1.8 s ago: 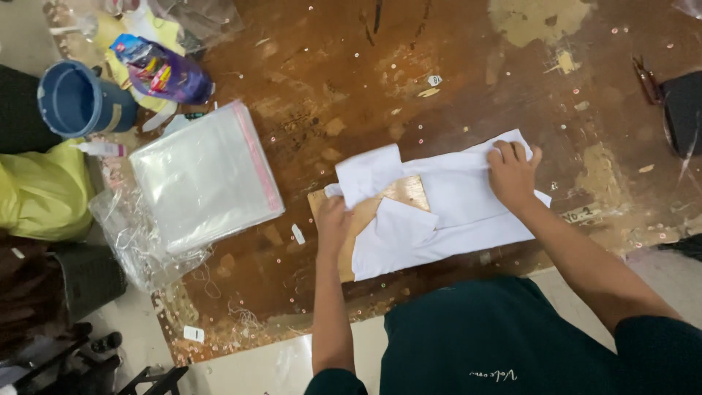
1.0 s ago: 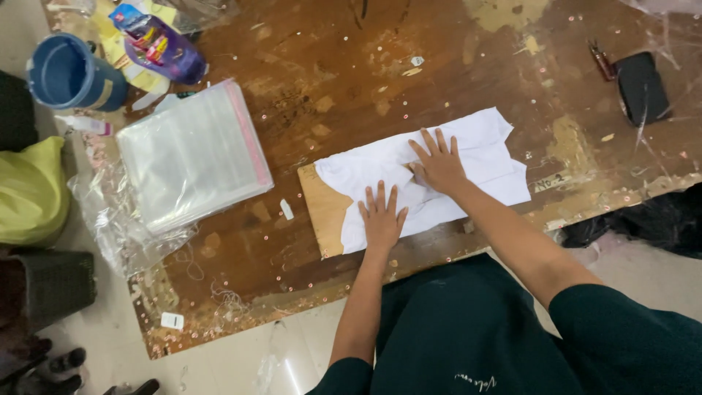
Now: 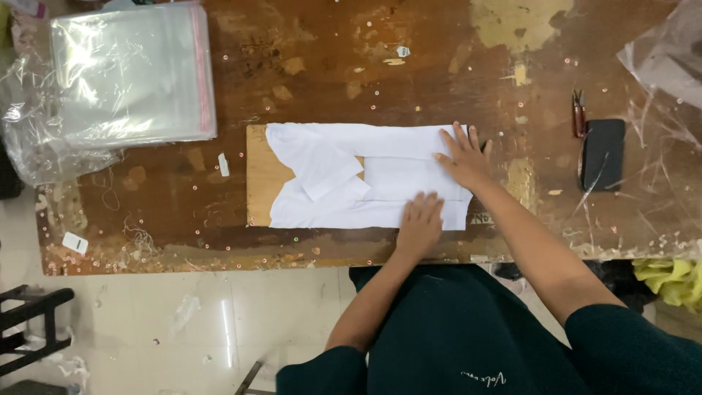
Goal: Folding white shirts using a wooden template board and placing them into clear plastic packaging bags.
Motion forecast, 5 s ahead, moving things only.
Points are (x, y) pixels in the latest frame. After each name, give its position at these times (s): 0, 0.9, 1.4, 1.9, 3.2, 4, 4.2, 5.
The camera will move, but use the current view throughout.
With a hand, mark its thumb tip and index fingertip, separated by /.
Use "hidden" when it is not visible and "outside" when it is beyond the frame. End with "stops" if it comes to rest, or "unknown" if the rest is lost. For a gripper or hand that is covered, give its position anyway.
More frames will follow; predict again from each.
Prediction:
white shirt: (370, 177) (376, 181) (374, 181) (367, 174) (294, 185) (326, 165) stops
wooden template board: (305, 176) (305, 176) (305, 176) (305, 176) (305, 176) (347, 172) (346, 173) (397, 202)
left hand: (442, 222)/(444, 202) (432, 214)/(436, 199) (452, 228)/(456, 205) (450, 228)/(456, 212) (257, 224)/(257, 229) (318, 242)/(312, 231) (316, 232)/(309, 225) (301, 168)/(295, 151)
right hand: (439, 154)/(446, 134) (464, 187)/(470, 181) (456, 161)/(457, 151) (447, 135)/(452, 130) (280, 144)/(287, 130) (388, 156)/(388, 144) (385, 155)/(387, 145) (418, 236)/(416, 239)

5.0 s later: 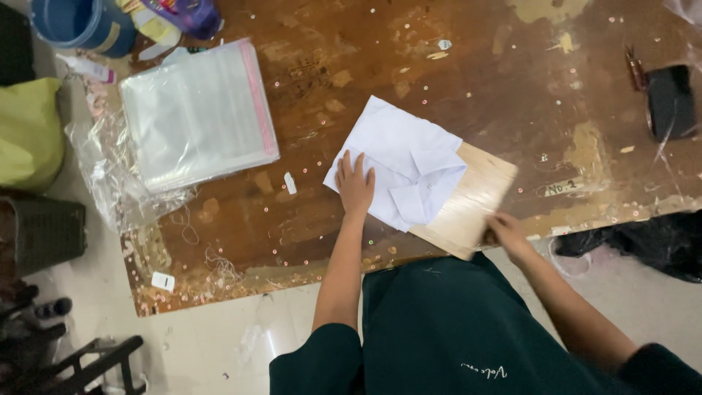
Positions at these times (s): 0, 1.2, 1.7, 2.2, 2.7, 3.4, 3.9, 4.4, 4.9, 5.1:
white shirt: (395, 162) (402, 177) (432, 178) (422, 163) (413, 147) (479, 169) (543, 190) (492, 214) (427, 166) (414, 157)
wooden template board: (452, 194) (531, 101) stops
clear plastic packaging bag: hidden hidden hidden hidden (187, 103) (380, 161) (403, 157) (415, 148) (436, 159) (436, 161)
left hand: (372, 171)/(363, 157) (406, 219)/(388, 227) (416, 202)/(400, 184) (341, 155)/(337, 150) (244, 140)/(244, 139) (421, 230)/(415, 226) (465, 190)/(461, 167) (457, 172)/(473, 170) (517, 236)/(530, 223) (522, 244)/(539, 230)
right hand: (491, 220)/(488, 223) (433, 157)/(440, 146) (449, 178)/(453, 159) (426, 166)/(434, 167) (422, 158)/(433, 164) (484, 179)/(491, 184) (542, 206)/(545, 201) (501, 223)/(497, 214) (459, 207)/(461, 193) (444, 194)/(446, 174)

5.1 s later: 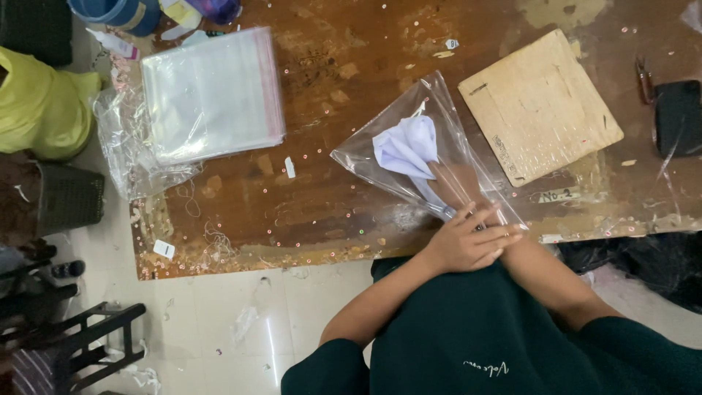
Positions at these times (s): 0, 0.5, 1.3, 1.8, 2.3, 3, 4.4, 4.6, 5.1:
white shirt: (410, 156) (416, 173) (414, 169) (415, 169) (435, 131) (416, 110) (412, 128) (433, 127) (433, 127)
clear plastic packaging bag: (426, 159) (415, 171) (412, 169) (416, 169) (433, 119) (423, 123) (413, 135) (435, 136) (435, 136)
thin clear adhesive backing strip: hidden hidden hidden hidden hidden hidden (556, 185) (642, 211) (616, 199)
left hand: (500, 248)/(518, 235) (468, 238)/(465, 209) (450, 253)/(455, 215) (403, 220)/(373, 213) (476, 183)/(471, 155) (399, 209)/(377, 181) (369, 204)/(378, 210) (373, 210)/(380, 213) (433, 209)/(435, 208)
right hand: (438, 195)/(441, 175) (424, 201)/(419, 171) (413, 222)/(405, 206) (448, 191)/(463, 160) (450, 186)/(439, 179) (462, 194)/(466, 174) (654, 178)/(649, 170) outside/(700, 192) (651, 193)/(653, 191)

